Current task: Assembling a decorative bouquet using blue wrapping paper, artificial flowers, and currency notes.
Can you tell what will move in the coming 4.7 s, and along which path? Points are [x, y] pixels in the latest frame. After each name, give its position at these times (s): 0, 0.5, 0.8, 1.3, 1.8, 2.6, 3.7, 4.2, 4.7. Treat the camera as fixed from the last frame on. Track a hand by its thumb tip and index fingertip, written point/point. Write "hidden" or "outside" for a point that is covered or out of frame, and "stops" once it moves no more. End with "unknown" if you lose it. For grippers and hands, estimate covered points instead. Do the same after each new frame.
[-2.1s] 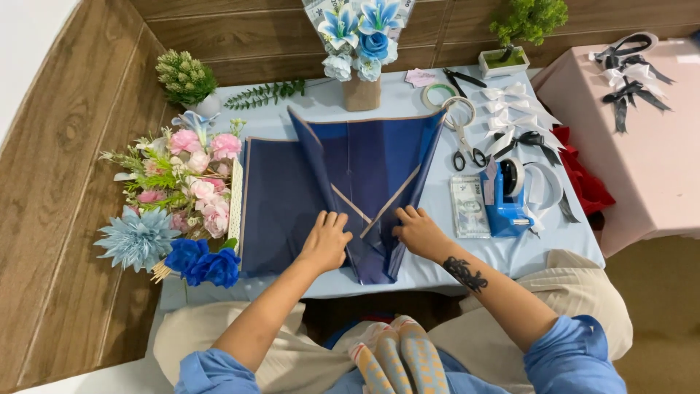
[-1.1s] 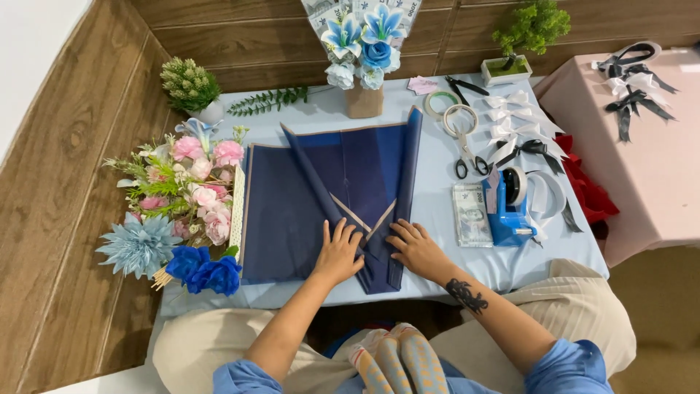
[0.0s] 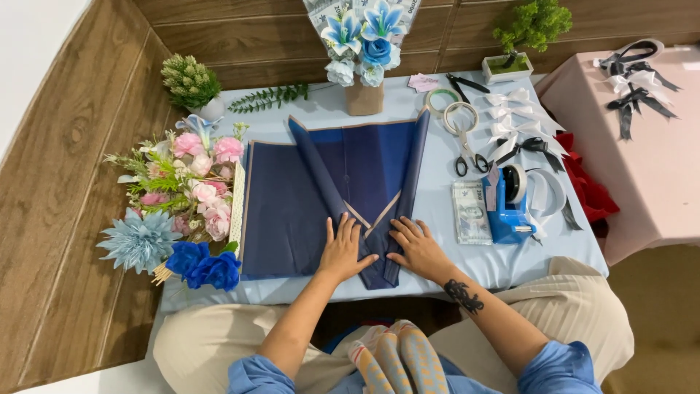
left hand: [379, 258]/[359, 227] [379, 258]/[361, 228] [384, 252]/[359, 230] [391, 261]/[361, 232] [387, 260]/[362, 235] [385, 260]/[364, 238] [381, 275]/[378, 257] [400, 290]/[386, 258] [403, 293]/[382, 259]
right hand: [386, 257]/[391, 234] [384, 264]/[391, 234] [384, 263]/[391, 234] [388, 257]/[389, 233] [386, 256]/[387, 232] [385, 252]/[381, 236] [385, 249]/[368, 241] [386, 251]/[367, 241] [386, 247]/[378, 225]

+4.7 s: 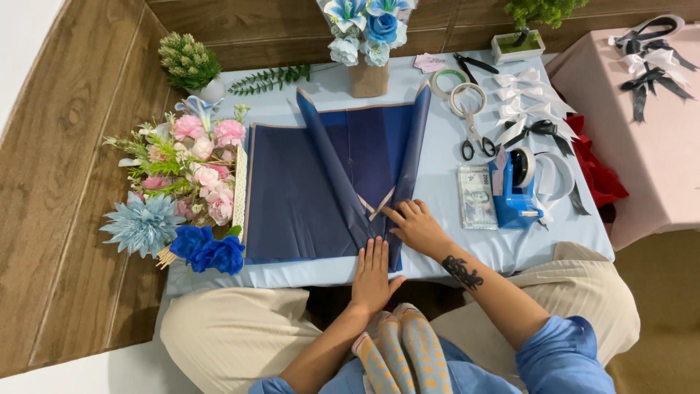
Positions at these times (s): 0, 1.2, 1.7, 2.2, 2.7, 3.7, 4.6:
right hand: [390, 232]/[382, 209] [532, 201]/[532, 205] [537, 219]/[542, 222] [485, 227]/[484, 225] [390, 232]/[389, 218] [387, 217]/[386, 209] [368, 226]/[367, 226]

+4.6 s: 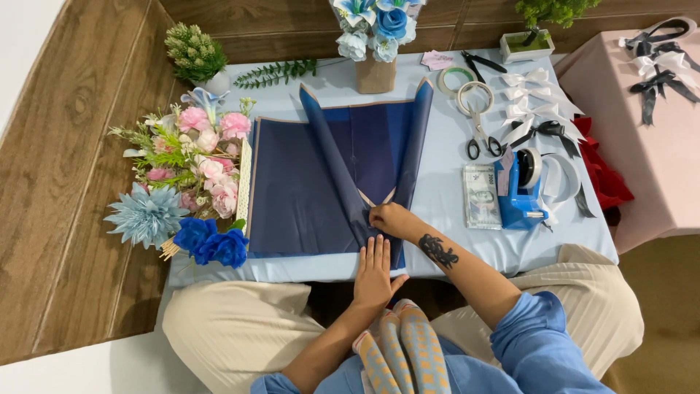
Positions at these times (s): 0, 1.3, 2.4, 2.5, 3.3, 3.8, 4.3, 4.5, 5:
right hand: [371, 224]/[370, 224] [538, 204]/[535, 207] [530, 227]/[535, 230] [509, 236]/[511, 238] [389, 223]/[392, 224] [388, 223]/[391, 222] [386, 225]/[391, 218] [382, 223]/[404, 202] [394, 166]/[412, 160]

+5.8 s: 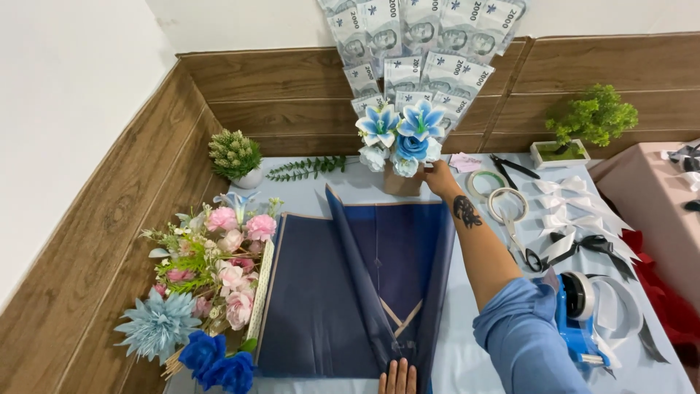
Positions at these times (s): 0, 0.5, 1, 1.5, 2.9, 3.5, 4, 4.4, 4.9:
folded blue wrapping paper: [394, 282] [375, 275] [388, 280] [400, 285] stops
banknote bouquet with blue flowers: [409, 109] [411, 207] [415, 316] [418, 337] [414, 326] stops
left hand: [415, 381]/[414, 362] [431, 384]/[407, 343] [430, 392]/[430, 366] outside/[396, 376] [397, 365]/[380, 352] [401, 360]/[377, 348] [396, 354]/[391, 348] [396, 355]/[399, 349] [401, 363]/[398, 354]
right hand: [415, 173]/[413, 161] [435, 286]/[435, 258] [433, 357]/[420, 340] [429, 372]/[425, 356] [420, 366]/[437, 352] [421, 360]/[430, 349] [428, 357]/[427, 354] [428, 360]/[421, 345] [425, 373]/[426, 349]

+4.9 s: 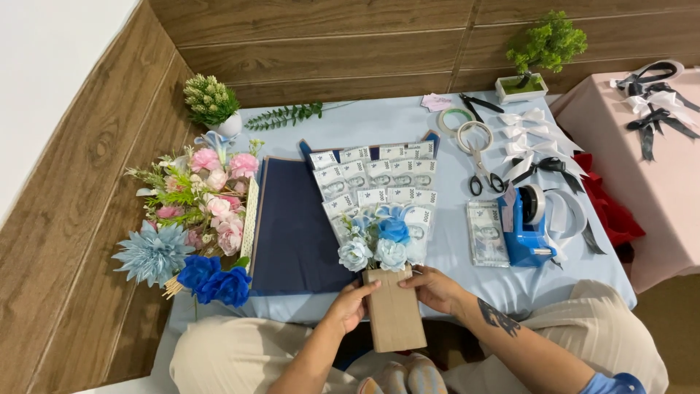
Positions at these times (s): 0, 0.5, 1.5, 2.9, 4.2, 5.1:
banknote bouquet with blue flowers: [383, 225] [382, 217] [385, 222] [386, 220] [458, 174] [460, 180]
left hand: [379, 281]/[376, 277] [380, 270]/[368, 267] [377, 273]/[362, 273] [379, 272]/[366, 270] [372, 274]/[358, 252] [368, 253]/[368, 247]
right hand: [399, 283]/[400, 268] [402, 255]/[405, 254] [400, 265]/[405, 259] [401, 270]/[408, 265] [466, 223]/[473, 218] [389, 242]/[385, 239]

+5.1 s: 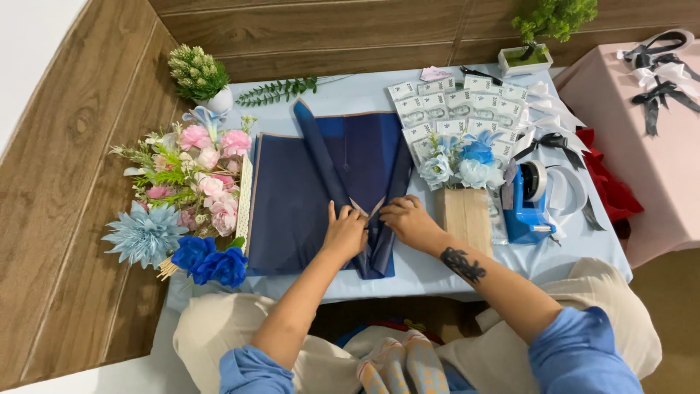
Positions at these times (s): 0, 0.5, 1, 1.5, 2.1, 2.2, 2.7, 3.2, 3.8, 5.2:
folded blue wrapping paper: [361, 188] [359, 188] [359, 190] [358, 191] [360, 192] [360, 192] [358, 191] [352, 191] [349, 194] [345, 195]
left hand: [366, 232]/[365, 226] [368, 237]/[366, 219] [368, 240]/[368, 220] [367, 240]/[368, 226] [364, 243]/[368, 221] [364, 243]/[364, 221] [361, 237]/[359, 233] [341, 239]/[347, 233] [324, 241]/[334, 244] [333, 242]/[332, 240]
right hand: [386, 220]/[383, 218] [374, 218]/[374, 214] [378, 231]/[379, 224] [377, 228]/[379, 227] [381, 233]/[384, 226] [376, 229]/[380, 219] [368, 223]/[374, 220] [369, 222]/[373, 220] [403, 229]/[385, 226] [379, 236]/[374, 230]

